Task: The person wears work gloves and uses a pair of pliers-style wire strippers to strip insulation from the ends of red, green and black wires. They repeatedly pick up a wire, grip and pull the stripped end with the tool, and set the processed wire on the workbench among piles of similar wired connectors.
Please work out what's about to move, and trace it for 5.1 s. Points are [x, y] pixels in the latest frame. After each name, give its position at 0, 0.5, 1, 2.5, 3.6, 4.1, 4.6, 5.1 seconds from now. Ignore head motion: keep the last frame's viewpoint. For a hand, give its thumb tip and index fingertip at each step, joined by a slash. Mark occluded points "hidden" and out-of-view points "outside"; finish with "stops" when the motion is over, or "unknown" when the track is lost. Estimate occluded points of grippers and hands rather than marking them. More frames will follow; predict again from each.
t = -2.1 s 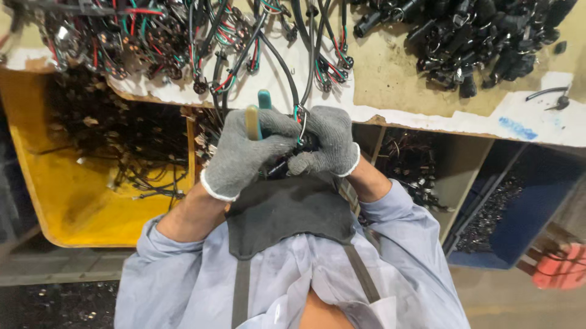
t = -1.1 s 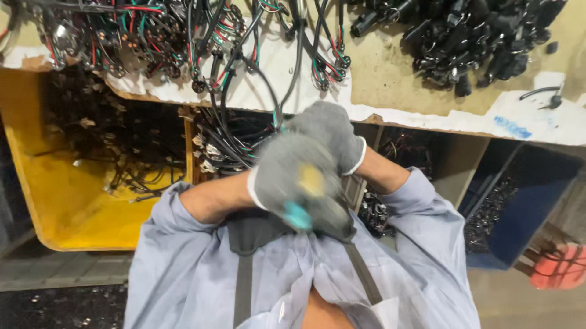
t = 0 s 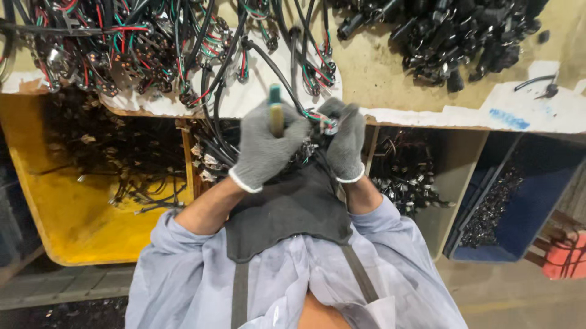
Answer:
teal and yellow handled pliers: [276, 111] [271, 112] [253, 105] [269, 112] [259, 86] [267, 86] [241, 87] [200, 129]
black cable with colored wires: hidden hidden hidden hidden [273, 53] [275, 52] [273, 56] [291, 83]
black cylindrical switch housing: hidden hidden hidden hidden hidden [405, 43] [329, 120] [304, 138]
left hand: [296, 117]/[291, 121] [299, 118]/[297, 114] [285, 113]/[284, 122] [292, 106]/[295, 112] [257, 98]/[258, 89] [266, 103]/[267, 93] [263, 104]/[263, 89] [256, 147]/[259, 125]
right hand: [356, 106]/[319, 121] [318, 123]/[306, 121] [296, 135]/[301, 129] [313, 111]/[314, 110] [347, 24]/[343, 15] [430, 39]/[417, 13] [308, 118]/[316, 103] [277, 162]/[294, 134]

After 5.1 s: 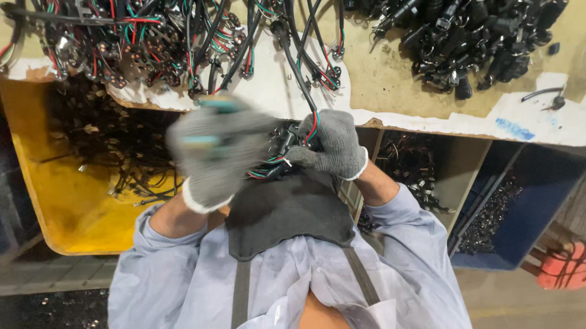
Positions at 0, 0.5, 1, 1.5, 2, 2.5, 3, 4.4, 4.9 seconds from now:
teal and yellow handled pliers: [211, 126] [236, 253] [289, 61] [289, 89] [287, 67] [258, 104] [161, 140] [281, 96] [285, 103]
black cable with colored wires: [301, 84] [268, 139] [262, 170] hidden hidden hidden hidden hidden hidden
black cable with colored wires: hidden hidden hidden hidden [297, 41] [307, 69] [310, 94] hidden hidden
black cylindrical switch housing: [312, 140] [294, 171] hidden hidden hidden hidden hidden hidden hidden
black cylindrical switch housing: hidden hidden hidden hidden [348, 98] [326, 131] [308, 148] hidden hidden
black cylindrical switch housing: hidden hidden hidden hidden hidden hidden hidden outside [352, 95]
left hand: [266, 147]/[270, 126] [290, 253]/[309, 242] [316, 68]/[289, 76] [282, 97]/[280, 95] [298, 80]/[296, 71] [294, 128]/[301, 96] [256, 161]/[270, 160] [284, 110]/[284, 104] [275, 111]/[284, 98]
right hand: [284, 162]/[302, 135] [290, 187]/[300, 174] [283, 180]/[279, 153] outside [320, 96]/[343, 74] [304, 135]/[317, 118] [286, 163]/[300, 141] outside [328, 83]/[343, 75]

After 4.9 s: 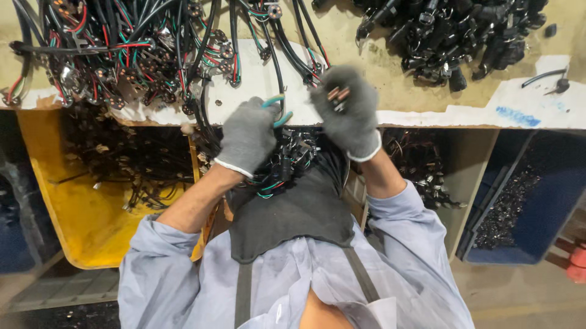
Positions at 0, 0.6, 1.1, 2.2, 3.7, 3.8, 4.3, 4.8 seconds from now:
teal and yellow handled pliers: [277, 110] [243, 125] hidden [267, 118] [216, 20] [241, 81] [245, 92] [262, 122]
black cable with colored wires: [276, 64] [287, 85] hidden hidden hidden hidden hidden hidden
black cable with colored wires: hidden hidden hidden hidden [257, 66] [262, 57] [265, 60] [302, 89]
black cylindrical switch housing: [338, 97] [305, 142] hidden hidden hidden hidden hidden hidden
black cylindrical switch housing: hidden hidden hidden hidden [364, 71] [367, 100] [316, 133] [300, 143]
left hand: [268, 118]/[276, 105] [278, 143]/[278, 125] [331, 213]/[328, 204] [275, 126]/[263, 120] [236, 28]/[227, 21] [245, 78]/[240, 69] [246, 98]/[251, 83] [286, 140]/[291, 118]
right hand: [313, 87]/[326, 78] [280, 164]/[284, 125] [282, 207]/[268, 176] [370, 20]/[376, 15] [339, 67]/[347, 64] [352, 97]/[354, 95] [297, 141]/[310, 129] [283, 175]/[282, 128]

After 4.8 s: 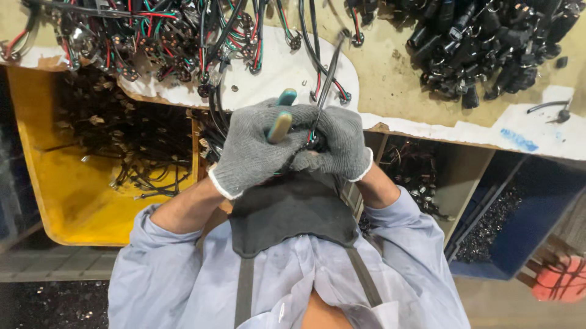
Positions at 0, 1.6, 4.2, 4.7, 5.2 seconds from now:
teal and yellow handled pliers: [282, 114] [284, 81] [285, 92] [294, 89] [280, 99]
black cable with colored wires: hidden hidden [283, 40] [285, 43] [305, 61]
black cylindrical switch housing: hidden hidden hidden [362, 102] [320, 130]
left hand: [304, 136]/[312, 114] [290, 92]/[292, 81] [291, 102]/[297, 96] [287, 100]/[296, 83] [311, 123]/[315, 102]
right hand: [294, 171]/[298, 123] outside outside [341, 83]/[359, 83] [296, 160]/[300, 107]

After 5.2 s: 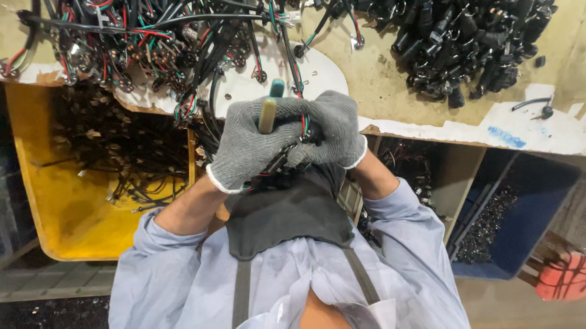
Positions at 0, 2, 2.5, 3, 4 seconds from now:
teal and yellow handled pliers: [271, 105] [302, 62] [250, 90] [271, 102] [303, 121]
black cylindrical switch housing: hidden hidden hidden outside [345, 107]
left hand: [302, 127]/[305, 107] [289, 72]/[289, 64] [270, 111]/[264, 105] [267, 115]/[274, 100] [294, 128]/[285, 123]
right hand: [289, 164]/[291, 113] [276, 195]/[279, 189] unknown

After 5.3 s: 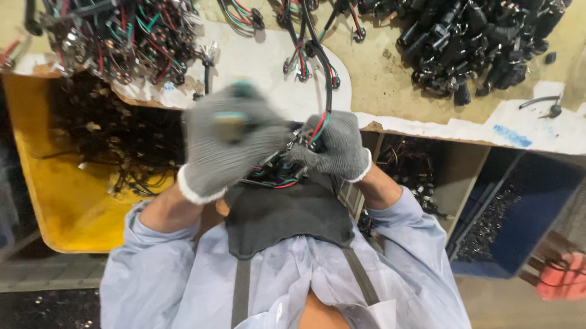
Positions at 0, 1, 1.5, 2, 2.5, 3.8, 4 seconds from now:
teal and yellow handled pliers: [233, 110] [272, 92] [273, 84] [187, 98] [140, 136] [137, 140] [238, 190]
black cable with colored wires: hidden [276, 43] [285, 40] [255, 63] [190, 72] hidden hidden
black cable with colored wires: hidden hidden hidden hidden hidden [298, 93] [267, 101]
black cylindrical switch housing: hidden hidden [417, 30] hidden hidden [300, 152] hidden
left hand: [274, 144]/[271, 130] [284, 99]/[276, 91] [274, 96]/[276, 85] [233, 119]/[229, 94] [216, 136]/[204, 120] [218, 182]/[216, 153] [290, 217]/[297, 197]
right hand: [286, 163]/[307, 139] [404, 40]/[403, 33] [427, 31]/[414, 17] [316, 129]/[315, 120] [317, 134]/[320, 113] [284, 166]/[299, 150] [288, 173]/[285, 159]

